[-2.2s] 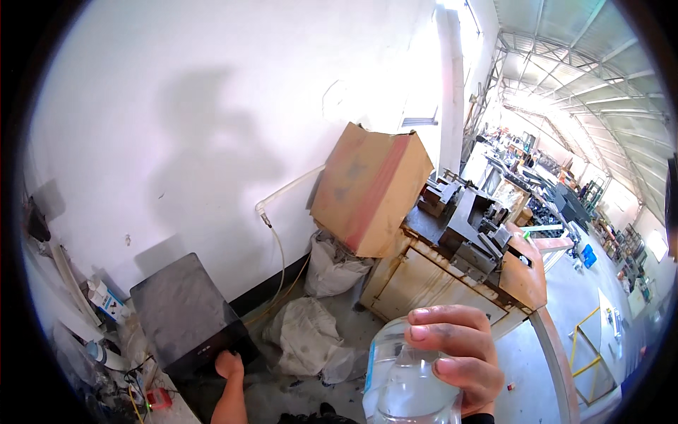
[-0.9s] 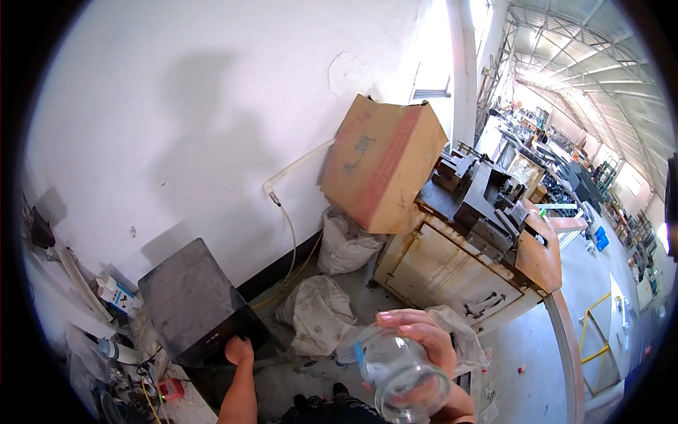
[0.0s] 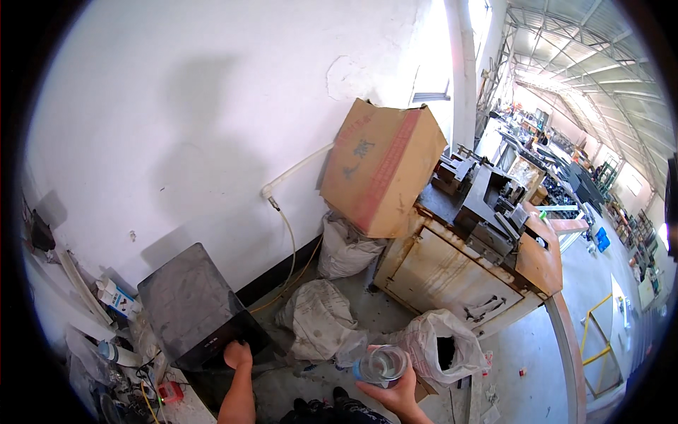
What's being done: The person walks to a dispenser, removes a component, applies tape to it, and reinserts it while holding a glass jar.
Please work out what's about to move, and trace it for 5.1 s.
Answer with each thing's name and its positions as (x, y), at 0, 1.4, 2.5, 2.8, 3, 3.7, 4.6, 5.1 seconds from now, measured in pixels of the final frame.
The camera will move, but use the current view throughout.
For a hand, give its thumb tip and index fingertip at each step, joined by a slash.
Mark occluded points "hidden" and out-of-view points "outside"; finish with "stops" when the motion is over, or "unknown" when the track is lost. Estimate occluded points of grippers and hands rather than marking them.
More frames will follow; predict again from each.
clear glass jar with blue label: (381, 366) (393, 361) (390, 358) (389, 359) (390, 360) (389, 364) (415, 351) (412, 395)
right hand: (357, 385)/(380, 351) (368, 379)/(397, 347) (367, 376)/(394, 346) (366, 376)/(394, 346) (366, 377)/(394, 348) (366, 380)/(394, 350) (380, 363)/(430, 314) (382, 408)/(427, 378)

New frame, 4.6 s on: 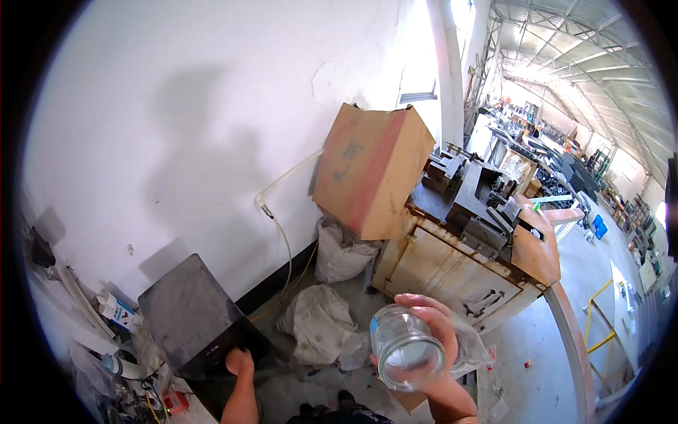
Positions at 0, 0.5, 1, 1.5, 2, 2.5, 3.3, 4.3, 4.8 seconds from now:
clear glass jar with blue label: (406, 346) (394, 385) (397, 388) (392, 387) (386, 378) (391, 350) (399, 355) (390, 356) (389, 354)
right hand: (373, 360)/(417, 309) (368, 399)/(405, 367) (374, 417)/(438, 382) (353, 417)/(432, 388) (387, 393)/(422, 349) (361, 369)/(396, 324) (380, 366)/(410, 336) (371, 368)/(399, 336) (369, 369)/(397, 336)

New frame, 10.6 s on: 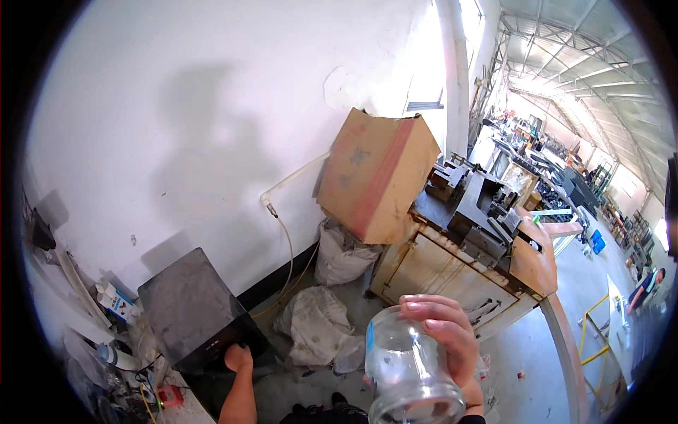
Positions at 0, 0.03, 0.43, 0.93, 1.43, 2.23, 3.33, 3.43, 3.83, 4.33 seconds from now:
clear glass jar with blue label: (411, 368) (412, 369) (412, 369) (435, 361) (422, 361) (379, 350) (390, 353) stops
right hand: (368, 372)/(423, 320) (362, 372)/(426, 325) (385, 369)/(446, 348) (376, 356)/(486, 353) (377, 366)/(482, 339) (352, 370)/(385, 320) (368, 370)/(396, 338) (368, 370)/(396, 338) unknown

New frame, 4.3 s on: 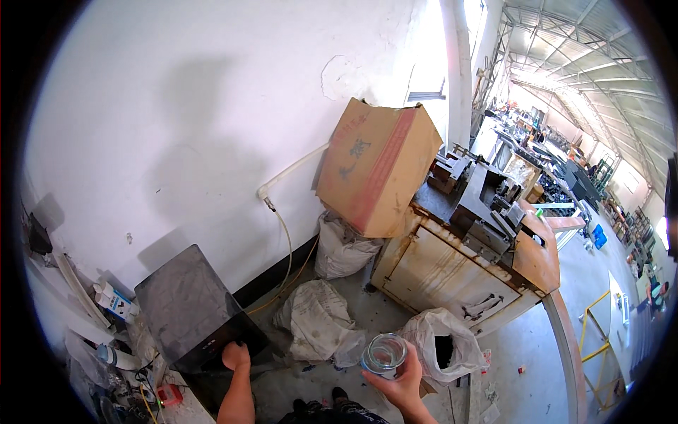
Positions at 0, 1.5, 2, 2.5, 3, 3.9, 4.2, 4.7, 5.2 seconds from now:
clear glass jar with blue label: (383, 355) (382, 352) (406, 339) (402, 391) (423, 399) (440, 403) (409, 375) (442, 358) (450, 355)
right hand: (363, 374)/(390, 341) (362, 371)/(388, 338) (373, 358)/(417, 308) (393, 403)/(428, 363) outside/(484, 385) (429, 398)/(505, 387) (376, 380)/(438, 349) (396, 381)/(455, 316) (418, 372)/(458, 331)

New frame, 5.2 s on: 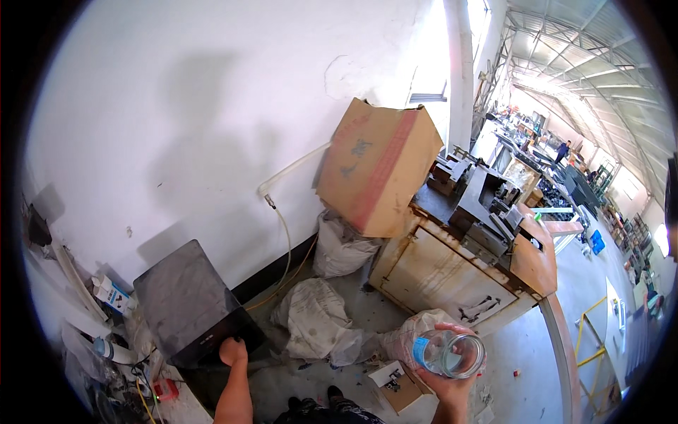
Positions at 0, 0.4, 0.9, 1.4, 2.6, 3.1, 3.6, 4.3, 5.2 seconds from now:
clear glass jar with blue label: (447, 353) (445, 353) (441, 349) (434, 346) (446, 370) (451, 370) (478, 366) (466, 371) (395, 335)
right hand: (415, 370)/(455, 329) (415, 368)/(452, 330) (414, 365)/(446, 328) (409, 362)/(439, 326) (364, 375)/(498, 334) (457, 356)/(498, 364) (497, 356)/(532, 364) (440, 367)/(496, 364) (365, 355)/(402, 309)

